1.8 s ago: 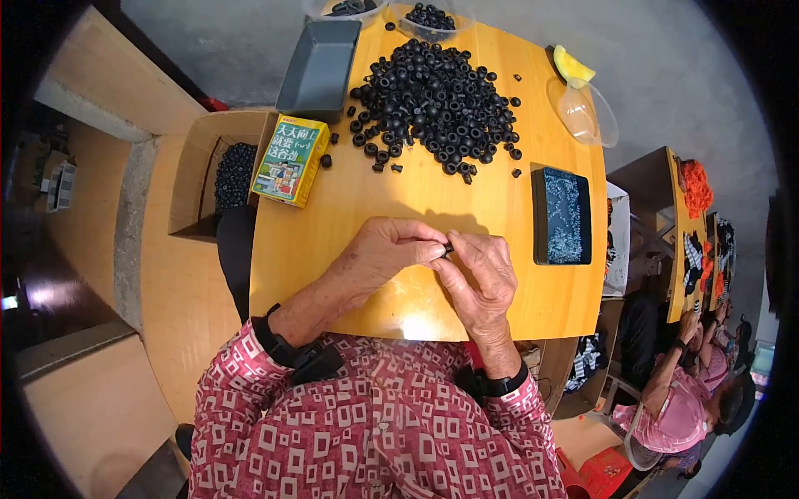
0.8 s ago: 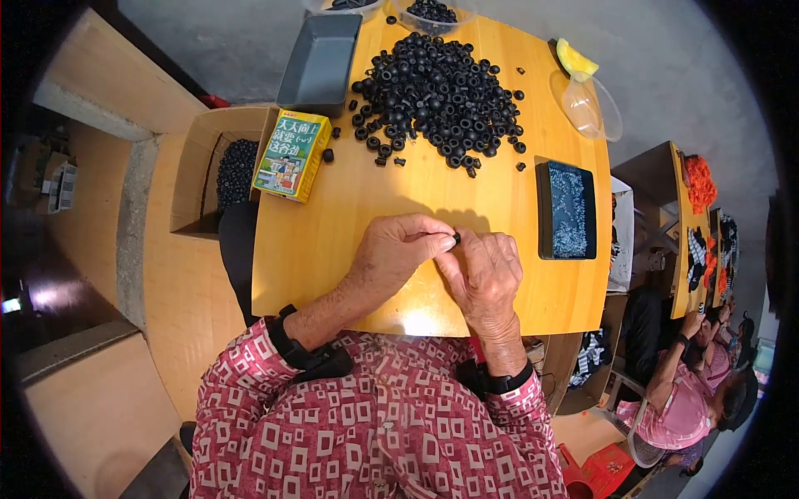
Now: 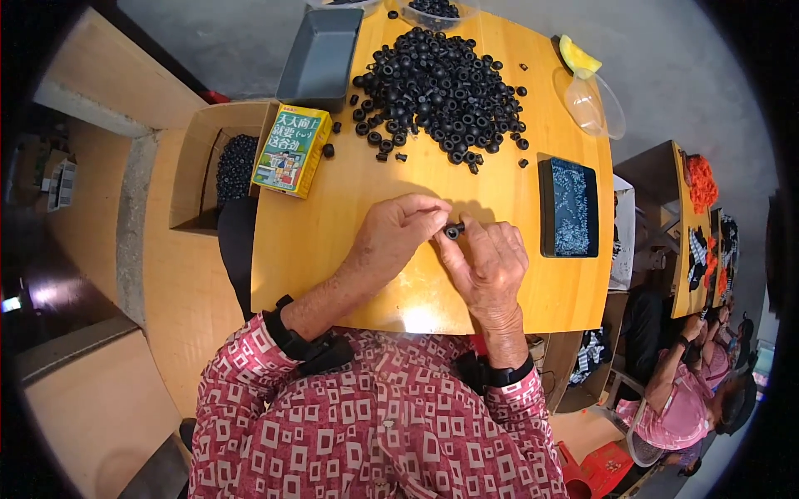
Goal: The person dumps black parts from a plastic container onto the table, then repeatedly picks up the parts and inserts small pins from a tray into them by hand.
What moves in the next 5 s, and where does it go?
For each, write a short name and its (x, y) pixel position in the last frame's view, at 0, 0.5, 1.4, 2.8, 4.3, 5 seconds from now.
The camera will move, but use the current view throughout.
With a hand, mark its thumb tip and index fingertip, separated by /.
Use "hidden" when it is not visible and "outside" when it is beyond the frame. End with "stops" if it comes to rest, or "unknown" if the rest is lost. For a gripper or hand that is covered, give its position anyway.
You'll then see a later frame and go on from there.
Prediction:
black plastic barrel with plunger: (454, 230) (458, 226) (443, 231) (434, 240) (447, 218) (431, 242)
left hand: (438, 217)/(447, 213) (448, 226)/(451, 225) (441, 189)/(468, 200) (457, 196)/(477, 213) (441, 231)/(446, 225) (444, 189)/(468, 197)
right hand: (443, 236)/(467, 221) (445, 236)/(461, 220) (433, 234)/(450, 223) (425, 244)/(442, 242) (441, 229)/(447, 201) (420, 240)/(440, 234)

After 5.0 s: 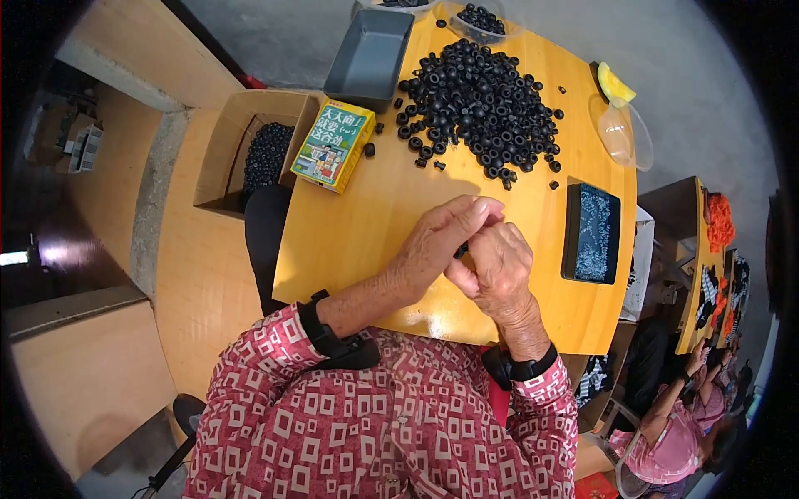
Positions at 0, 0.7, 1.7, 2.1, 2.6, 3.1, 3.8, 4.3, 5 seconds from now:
left hand: (480, 201)/(500, 211) (468, 185)/(490, 194) (458, 243)/(467, 230) (320, 199)/(324, 183) (289, 208)/(295, 193) (404, 268)/(414, 247) (394, 267)/(405, 248) (398, 269)/(408, 251) (399, 271)/(409, 253)
right hand: (449, 248)/(469, 244) (459, 239)/(478, 247) (454, 246)/(481, 257) (426, 249)/(431, 236) (453, 260)/(457, 257) (486, 266)/(485, 249) (482, 262)/(483, 239) (444, 178)/(439, 155) (444, 165)/(439, 155)

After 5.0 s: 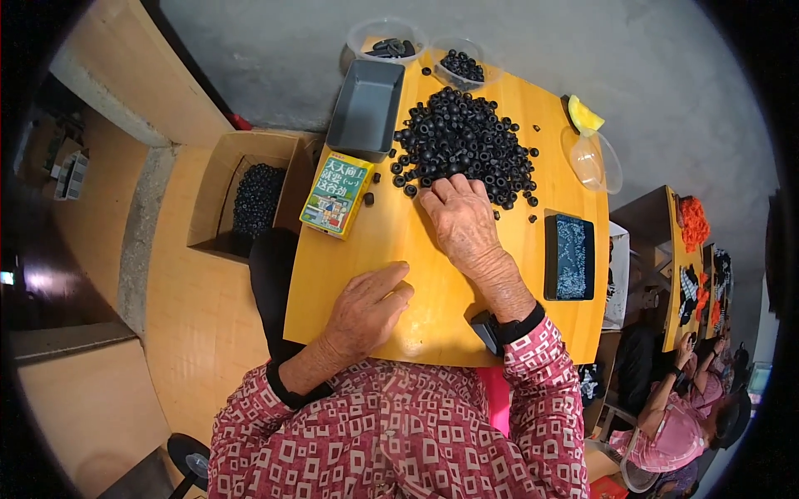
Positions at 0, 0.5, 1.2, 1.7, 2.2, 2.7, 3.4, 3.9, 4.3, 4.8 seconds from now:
black plastic barrel bead: hidden hidden (438, 269) (442, 278) stops
left hand: (398, 307)/(406, 290) (400, 304)/(406, 288) (426, 273)/(431, 254) (434, 279)/(437, 273) (440, 281)/(444, 274) stops
right hand: (434, 209)/(428, 199) (437, 206)/(437, 193) (442, 282)/(444, 259) (449, 292)/(458, 273) (533, 281)/(542, 267) (565, 268)/(567, 253) (573, 264)/(573, 256) (579, 265)/(577, 262) (574, 268)/(576, 262) (561, 270)/(563, 261)

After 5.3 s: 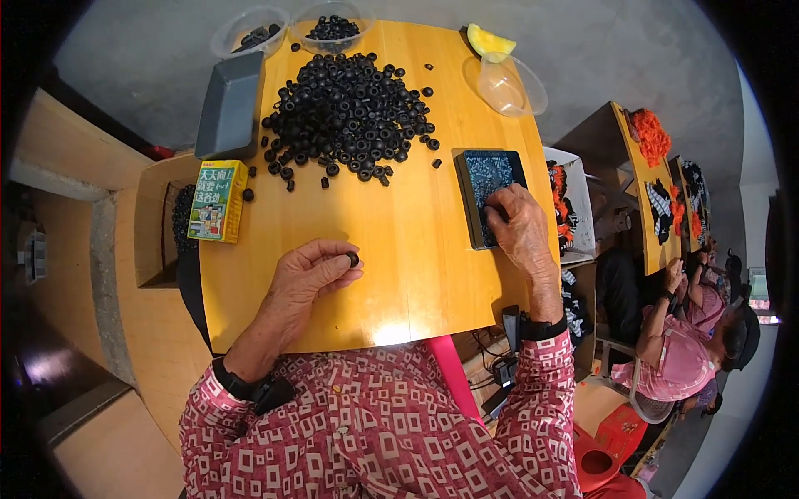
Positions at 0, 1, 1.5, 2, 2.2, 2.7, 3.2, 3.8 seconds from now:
black plastic barrel bead: (352, 258) (375, 264) (374, 269) (373, 269) (368, 269) (358, 269) (338, 263) (318, 235)
small black plastic plunger: (325, 182) (325, 182) (325, 182) (325, 182) (325, 182) (325, 182) (330, 209) (338, 248)
small metal spring pin: hidden (398, 262) (380, 267) (379, 273) hidden hidden hidden hidden
left hand: (344, 258)/(353, 249) (364, 266)/(375, 256) (364, 273)/(375, 259) (363, 277)/(372, 261) (360, 277)/(370, 260) (351, 276)/(359, 262) (331, 268)/(338, 256) (315, 242)/(318, 227)
right hand: (492, 212)/(494, 204) (399, 270)/(402, 259) (386, 275)/(386, 265) (383, 277)/(383, 267) (380, 279)/(378, 267) (368, 275)/(365, 262) (330, 186)/(330, 176) (354, 254)/(343, 233)

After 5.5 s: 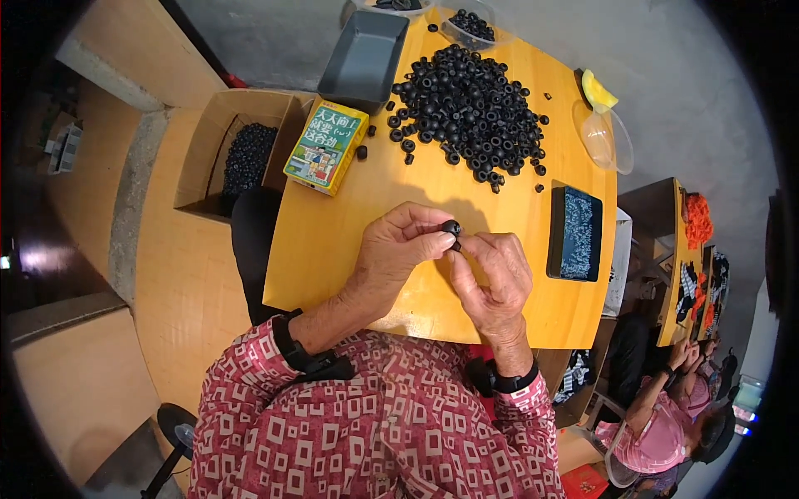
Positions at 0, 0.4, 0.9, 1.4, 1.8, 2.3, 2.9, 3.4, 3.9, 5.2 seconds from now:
black plastic barrel bead: (451, 228) (451, 231) (461, 248) (460, 252) (457, 259) (467, 256) (467, 251) (471, 253) (472, 251) (464, 248)
small black plastic plunger: (456, 246) (458, 247) (476, 251) (472, 255) (465, 259) hidden hidden hidden hidden hidden
left hand: (444, 239)/(445, 219) (445, 241)/(446, 222) (449, 247)/(458, 239) (451, 254)/(459, 244) (450, 260)/(460, 249) (457, 254)/(465, 249) (459, 254)/(466, 250) (465, 240)/(469, 246) (464, 250)/(469, 248) (472, 219)/(478, 225)
right hand: (455, 252)/(463, 241) (456, 255)/(464, 242) (476, 258)/(483, 243) (476, 265)/(481, 249) (472, 269)/(471, 250) (464, 269)/(479, 242) (458, 272)/(480, 236) (470, 261)/(489, 239) (462, 261)/(482, 235) (458, 251)/(476, 238)

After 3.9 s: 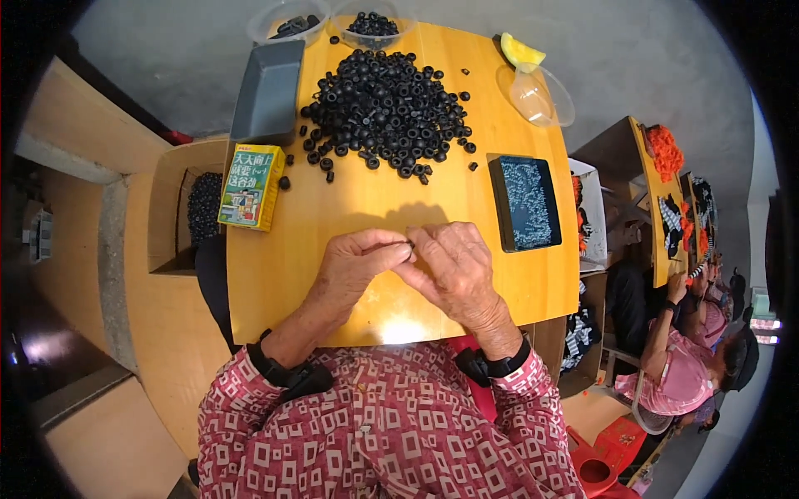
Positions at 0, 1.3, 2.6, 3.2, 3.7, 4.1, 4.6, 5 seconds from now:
black plastic barrel bead: (411, 248) (403, 247) (376, 233) hidden hidden hidden hidden hidden
black plastic barrel bead: (471, 147) (471, 147) (471, 147) (471, 147) (471, 147) (471, 147) (466, 147) (454, 161)
left hand: (402, 249)/(410, 246) (401, 217)/(414, 221) (373, 244)/(376, 219) (90, 208)/(56, 211) (301, 264)/(312, 252) (349, 273)/(359, 263) (354, 268)/(363, 260) (364, 255)/(370, 247)
right hand: (405, 261)/(414, 231) (398, 252)/(410, 235) (394, 248)/(398, 223) (404, 254)/(401, 245) (431, 251)/(433, 239) (523, 206)/(528, 183) (476, 154)/(476, 145) (455, 174)/(455, 157)

